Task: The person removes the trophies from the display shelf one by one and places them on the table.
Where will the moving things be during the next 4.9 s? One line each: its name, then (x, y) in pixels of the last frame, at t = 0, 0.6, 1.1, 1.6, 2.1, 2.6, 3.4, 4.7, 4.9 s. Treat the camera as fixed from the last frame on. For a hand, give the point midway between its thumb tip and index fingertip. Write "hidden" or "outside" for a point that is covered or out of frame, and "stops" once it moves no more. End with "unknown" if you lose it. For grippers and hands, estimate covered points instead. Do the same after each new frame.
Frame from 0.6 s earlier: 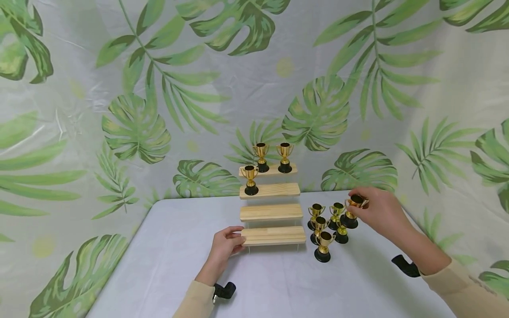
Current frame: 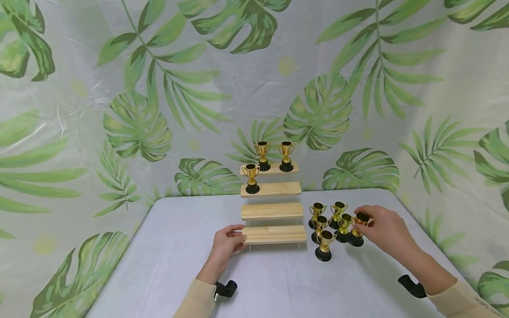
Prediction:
small gold trophy with black base: (359, 230) (356, 244) (355, 243) (354, 244) (354, 244) (352, 238) stops
right hand: (355, 219) (352, 233) (352, 234) (352, 233) (355, 230) (358, 223) (341, 211) (302, 200) (297, 198)

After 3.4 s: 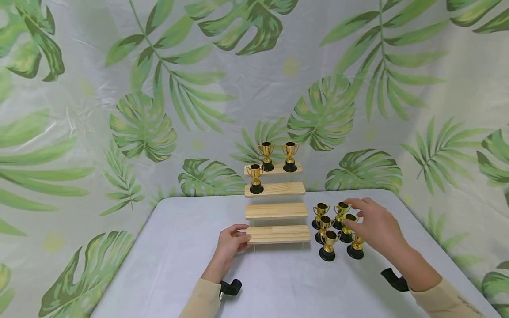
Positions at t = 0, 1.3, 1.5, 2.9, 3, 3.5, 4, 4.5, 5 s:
right hand: (346, 211) (307, 200) (302, 198) (267, 166) (264, 165) (258, 165) (256, 167) stops

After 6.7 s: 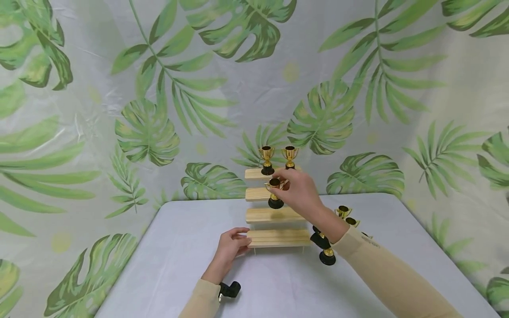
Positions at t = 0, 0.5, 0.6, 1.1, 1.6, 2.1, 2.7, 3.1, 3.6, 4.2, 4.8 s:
small gold trophy with black base: (275, 193) (286, 202) (288, 204) (294, 220) (295, 240) (298, 258) (298, 271) stops
right hand: (273, 184) (285, 193) (287, 196) (294, 212) (295, 230) (296, 248) (298, 261) (299, 263) (300, 263) (300, 261) (310, 248)

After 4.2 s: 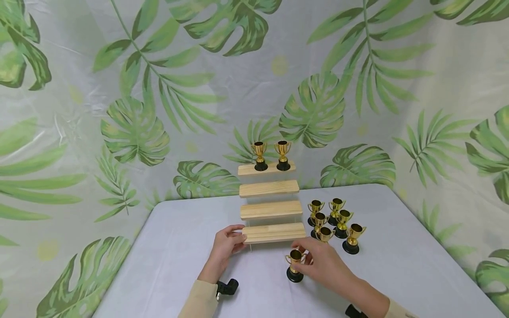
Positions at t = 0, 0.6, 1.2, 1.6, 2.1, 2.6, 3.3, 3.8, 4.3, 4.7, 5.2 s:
right hand: (295, 256) (305, 242) (306, 226) (301, 211) (295, 193) (291, 177) (290, 154) (285, 144) (282, 142) (279, 145) (278, 148)

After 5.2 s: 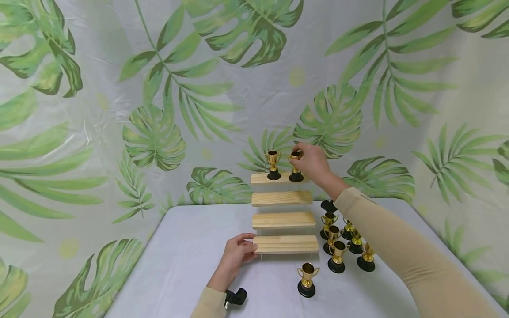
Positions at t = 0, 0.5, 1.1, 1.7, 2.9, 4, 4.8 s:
small gold trophy with black base: (296, 166) (293, 168) (294, 176) (308, 193) (333, 233) (340, 264) (336, 278)
right hand: (292, 156) (290, 158) (290, 166) (303, 182) (328, 222) (336, 252) (333, 266)

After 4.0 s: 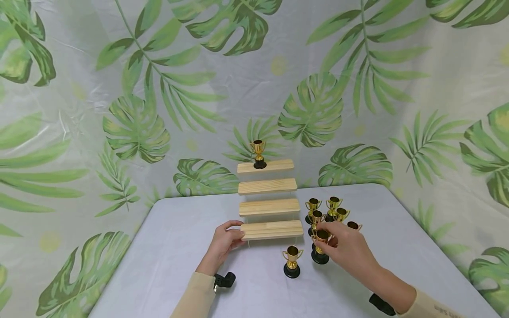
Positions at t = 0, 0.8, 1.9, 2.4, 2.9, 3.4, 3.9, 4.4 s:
small gold trophy with black base: (321, 246) (319, 259) stops
right hand: (318, 235) (315, 248) (319, 248) (321, 235) (315, 222) (301, 203) (285, 184) (276, 164)

